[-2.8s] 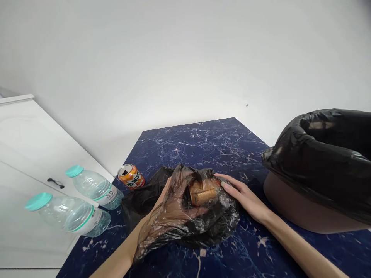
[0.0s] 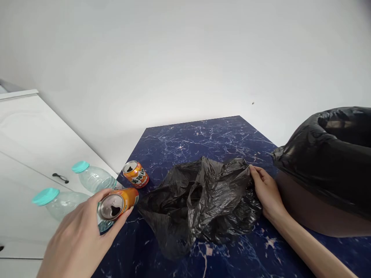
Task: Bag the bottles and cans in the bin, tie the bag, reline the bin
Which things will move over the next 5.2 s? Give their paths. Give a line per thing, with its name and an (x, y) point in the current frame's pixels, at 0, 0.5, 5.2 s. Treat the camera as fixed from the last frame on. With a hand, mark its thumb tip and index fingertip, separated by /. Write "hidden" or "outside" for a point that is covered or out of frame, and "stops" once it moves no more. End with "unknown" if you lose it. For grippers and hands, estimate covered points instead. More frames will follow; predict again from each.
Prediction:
loose black plastic bag: (198, 204) (198, 206) (224, 220)

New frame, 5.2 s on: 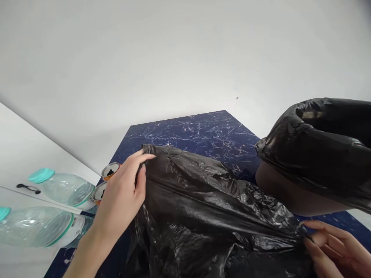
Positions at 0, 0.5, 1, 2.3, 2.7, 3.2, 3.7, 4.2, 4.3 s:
loose black plastic bag: (212, 220) (210, 225) (198, 227) (202, 228) (199, 233) (196, 239) (195, 237) (195, 231) (195, 228)
left hand: (148, 169)/(153, 157) (188, 243)/(198, 230) (187, 275)/(191, 235) unknown

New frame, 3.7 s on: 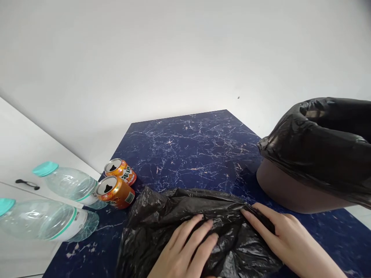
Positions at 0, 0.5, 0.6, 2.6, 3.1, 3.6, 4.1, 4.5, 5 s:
loose black plastic bag: (197, 232) (199, 223) (197, 220) hidden (253, 206) (244, 196) (224, 189) (210, 174) (210, 179)
left hand: (211, 269)/(217, 234) (204, 237)/(210, 204) (197, 232)/(201, 200) unknown
right hand: (246, 213)/(246, 211) (205, 237)/(200, 200) (207, 227)/(203, 195) unknown

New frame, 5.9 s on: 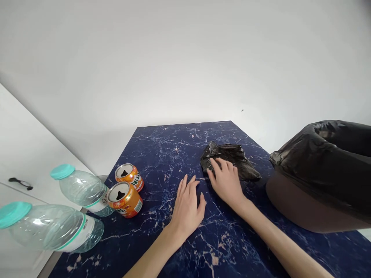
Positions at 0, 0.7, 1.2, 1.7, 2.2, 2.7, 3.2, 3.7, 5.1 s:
loose black plastic bag: (230, 161) (247, 152) stops
right hand: (211, 170)/(211, 160) (222, 169)/(234, 163) (206, 178)/(207, 166) (205, 180)/(203, 169) (216, 182)/(214, 190) (217, 181)/(214, 187) stops

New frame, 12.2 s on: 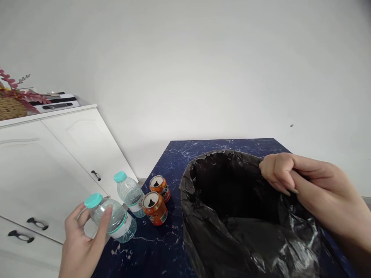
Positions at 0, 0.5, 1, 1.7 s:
brown bin with black liner: (246, 216) (252, 218) (261, 223) (266, 223)
clear plastic bottle with teal cap: hidden hidden (224, 139) (232, 157)
right hand: (275, 176)/(297, 192) (274, 168)/(287, 179) (278, 165)/(286, 172) (283, 167)/(288, 171)

